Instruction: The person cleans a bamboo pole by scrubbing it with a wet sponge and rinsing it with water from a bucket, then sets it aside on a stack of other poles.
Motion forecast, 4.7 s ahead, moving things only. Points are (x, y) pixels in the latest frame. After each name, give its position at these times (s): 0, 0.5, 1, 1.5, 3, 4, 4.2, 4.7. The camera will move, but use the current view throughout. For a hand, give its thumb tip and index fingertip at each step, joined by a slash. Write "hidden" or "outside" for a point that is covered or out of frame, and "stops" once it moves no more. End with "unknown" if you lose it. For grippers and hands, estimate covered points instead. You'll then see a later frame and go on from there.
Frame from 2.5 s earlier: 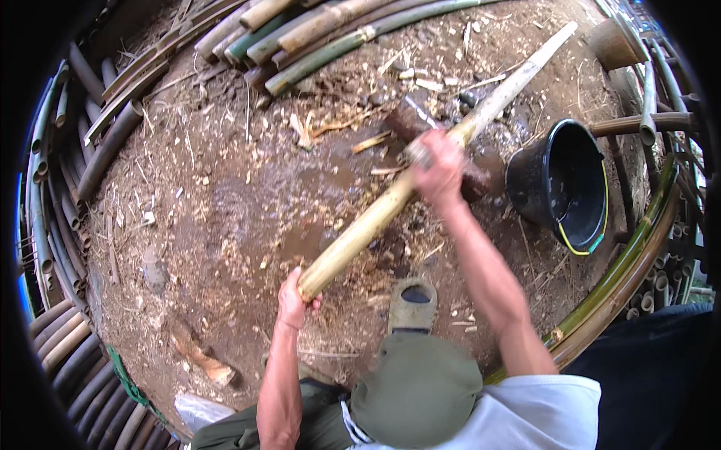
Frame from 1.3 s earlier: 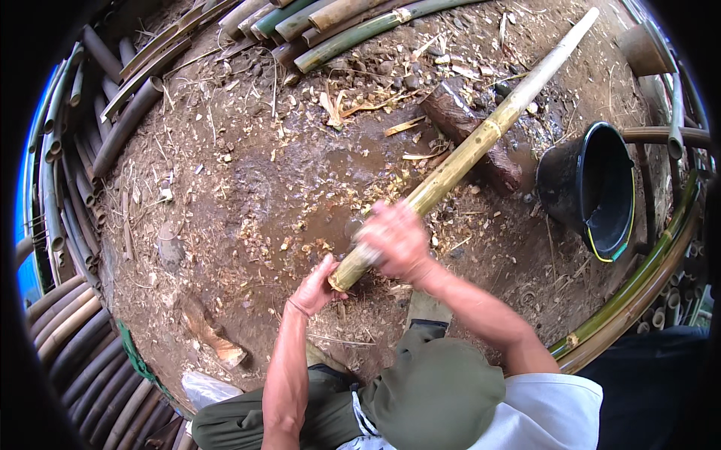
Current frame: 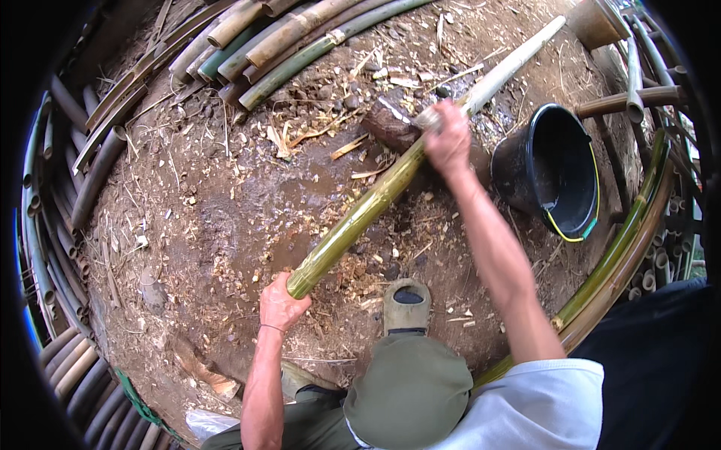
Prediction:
yellow-green bamboo pole: (426, 146) (422, 143) (409, 166) (419, 162) (390, 196) (388, 177) (392, 177) (385, 191)
beige scrubbing sponge: (428, 118) (431, 113) (400, 165) (446, 103) (423, 142) (548, 113) (532, 172) (468, 99)
left hand: (300, 299)/(290, 282) (311, 314)/(311, 305) (266, 265)/(322, 287) (341, 286)/(321, 266) (306, 308)/(290, 293) (303, 312)/(288, 290) (314, 315)/(294, 291) (328, 309)/(307, 288)
right hand: (412, 128)/(412, 119) (418, 125)/(421, 116) (371, 190)/(369, 181) (437, 120)/(438, 103) (415, 143)/(413, 134) (548, 96)/(551, 85) (523, 172)/(528, 157) (460, 110)/(460, 94)

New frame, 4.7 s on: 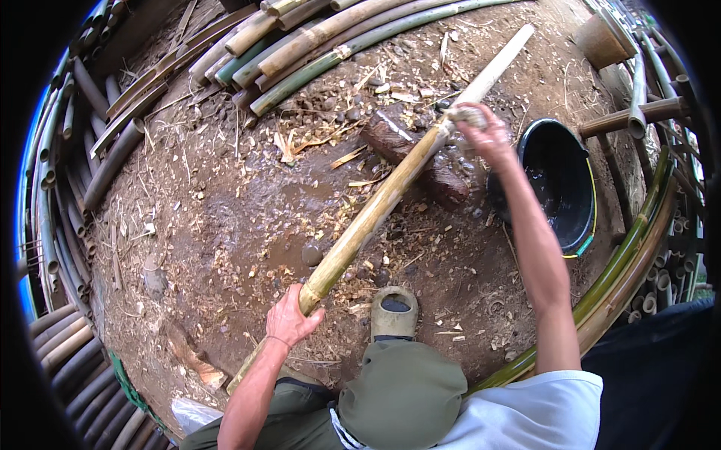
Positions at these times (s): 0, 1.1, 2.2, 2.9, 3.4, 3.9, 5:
yellow-green bamboo pole: (383, 202) (375, 216) (375, 211) (379, 212) (381, 205) (289, 271) (340, 226)
beige scrubbing sponge: (465, 117) (428, 134) (370, 202) (300, 281) (323, 251) (407, 166) (514, 152)
left hand: (318, 310)/(301, 288) (311, 316)/(296, 288) (306, 318)/(302, 302) (310, 318)/(299, 304) (301, 320)/(301, 312) (233, 332)/(222, 313) (283, 295)/(266, 277)
right hand: (457, 128)/(459, 112) (392, 160)/(394, 155) (364, 191)/(365, 189) (304, 282)/(305, 276) (324, 245)/(326, 239) (403, 156)/(402, 152) (515, 148)/(504, 123)

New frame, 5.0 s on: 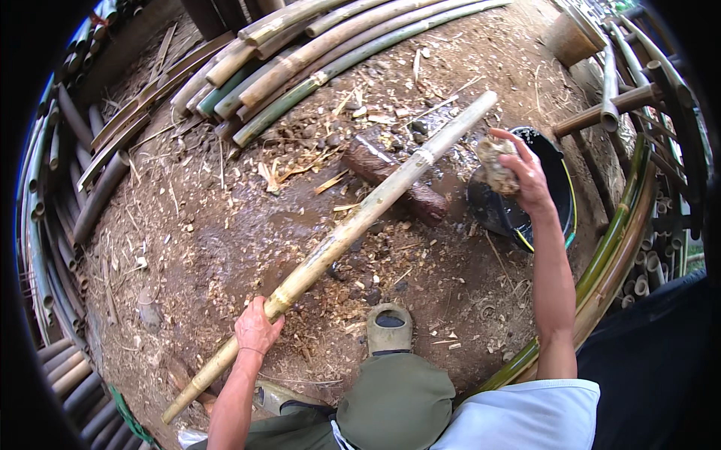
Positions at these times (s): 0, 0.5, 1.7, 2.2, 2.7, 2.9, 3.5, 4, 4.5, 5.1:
yellow-green bamboo pole: (332, 247) (330, 264) (322, 265) (320, 265) (313, 267) (319, 266) (328, 262) (322, 266) (309, 268) (300, 275)
beige scrubbing sponge: (497, 164) (292, 289) (354, 225) (324, 257) (258, 311) (406, 184) (427, 157) (433, 157) (352, 223) (438, 155)
left hand: (282, 318)/(264, 301) (280, 324)/(266, 306) (273, 328)/(264, 309) (269, 332)/(254, 310) (265, 325)/(258, 312) (267, 324)/(262, 311) (275, 327)/(275, 315) (277, 319)/(262, 296) (266, 332)/(265, 320) (305, 278)/(299, 269)
right hand: (498, 161)/(486, 137) (296, 282)/(292, 274) (352, 214)/(355, 206) (326, 240)/(329, 231) (266, 304)/(266, 295) (402, 178)/(407, 172) (424, 146)/(430, 143) (428, 147)/(433, 142) (348, 213)/(350, 206) (431, 148)/(438, 136)

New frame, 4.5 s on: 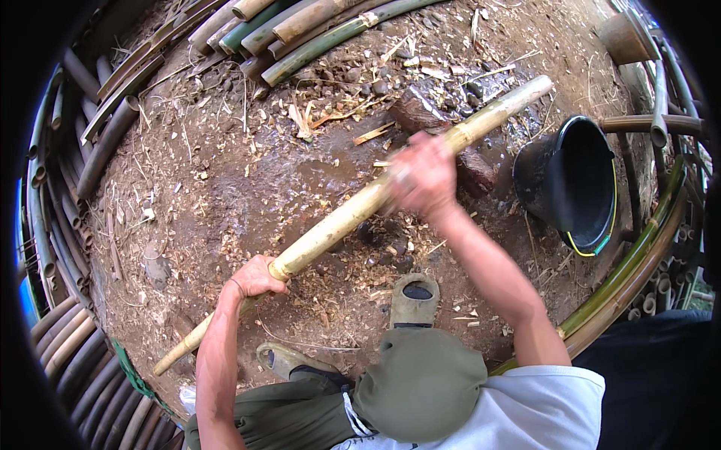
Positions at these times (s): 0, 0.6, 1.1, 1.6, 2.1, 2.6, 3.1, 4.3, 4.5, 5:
yellow-green bamboo pole: (338, 223) (329, 231) (297, 265) (318, 228) (311, 230) (308, 231) (309, 231) (314, 228) (322, 224) (328, 220)
beige scrubbing sponge: (397, 180) (492, 121) (595, 163) (586, 181) (358, 191) (341, 201) (322, 209) (358, 185) (507, 112) (507, 112)
left hand: (284, 290)/(284, 277) (334, 235)/(328, 224) (280, 296)/(268, 273) (315, 247)/(299, 224) (306, 251)/(291, 232) (295, 256)/(290, 231) (304, 259)/(296, 244) (306, 257)/(305, 241) (319, 247)/(311, 220) (326, 239)/(315, 214)
right hand: (394, 169)/(396, 161) (486, 112)/(494, 101) (597, 148)/(590, 146) (616, 179)/(591, 145) (357, 190)/(359, 181) (340, 200)/(345, 202) (315, 210)/(322, 208) (355, 187)/(357, 187) (492, 110)/(493, 113) (491, 109)/(492, 113)

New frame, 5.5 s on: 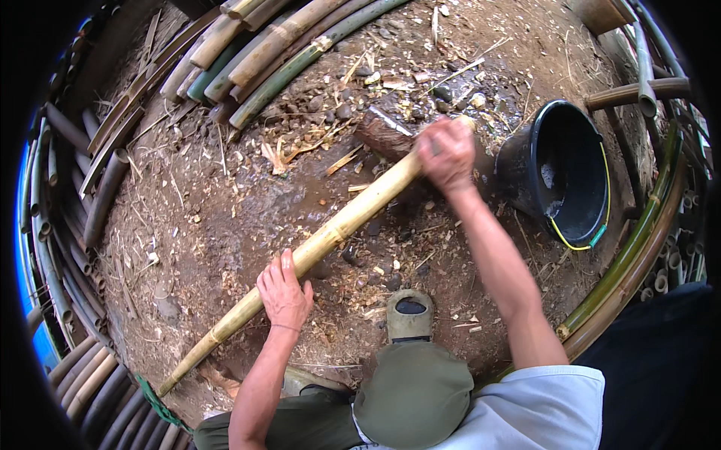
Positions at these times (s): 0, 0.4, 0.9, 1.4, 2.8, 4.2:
yellow-green bamboo pole: (302, 259) (305, 256) (279, 273) (269, 282) hidden (579, 346)
beige scrubbing sponge: (434, 144) (341, 211) (481, 75) (544, 178) stops
left hand: (306, 280)/(288, 257) (297, 282)/(296, 267) (293, 288)/(272, 252) (211, 346)/(204, 335) unknown
right hand: (423, 134)/(426, 136) (343, 200)/(348, 200) (482, 66)/(485, 70) (539, 329)/(558, 310) unknown

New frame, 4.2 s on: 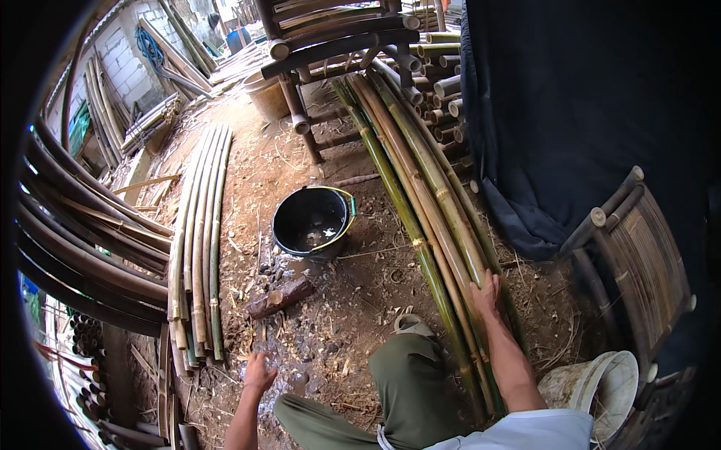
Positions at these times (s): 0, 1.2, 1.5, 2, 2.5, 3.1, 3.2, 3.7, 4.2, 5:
yellow-green bamboo pole: (456, 219) (369, 153) stops
beige scrubbing sponge: (314, 237) (314, 237) (314, 252) (286, 242) (262, 311) (285, 366) (282, 364) (259, 303) (279, 355) (285, 362)
tan bamboo pole: (201, 236) (201, 236) (188, 263) (239, 277) (245, 285) (249, 295) (256, 298) (253, 290) (258, 298) (254, 303)
left hand: (273, 375)/(263, 362) (212, 358)/(190, 355) (228, 342)/(217, 338) (317, 358)/(299, 359) (286, 369)/(302, 360) (293, 371)/(305, 365) (295, 371)/(305, 362) (295, 366)/(308, 361) (301, 370)/(308, 360) (284, 378)/(298, 356)
right hand: (464, 289)/(478, 271) (325, 258)/(318, 229) (312, 259)/(310, 249) (287, 230)/(280, 234) (270, 316)/(265, 317) (286, 354)/(284, 352) (289, 361)/(288, 358) (269, 320)/(271, 317) (283, 351)/(283, 347) (288, 354)/(286, 350)

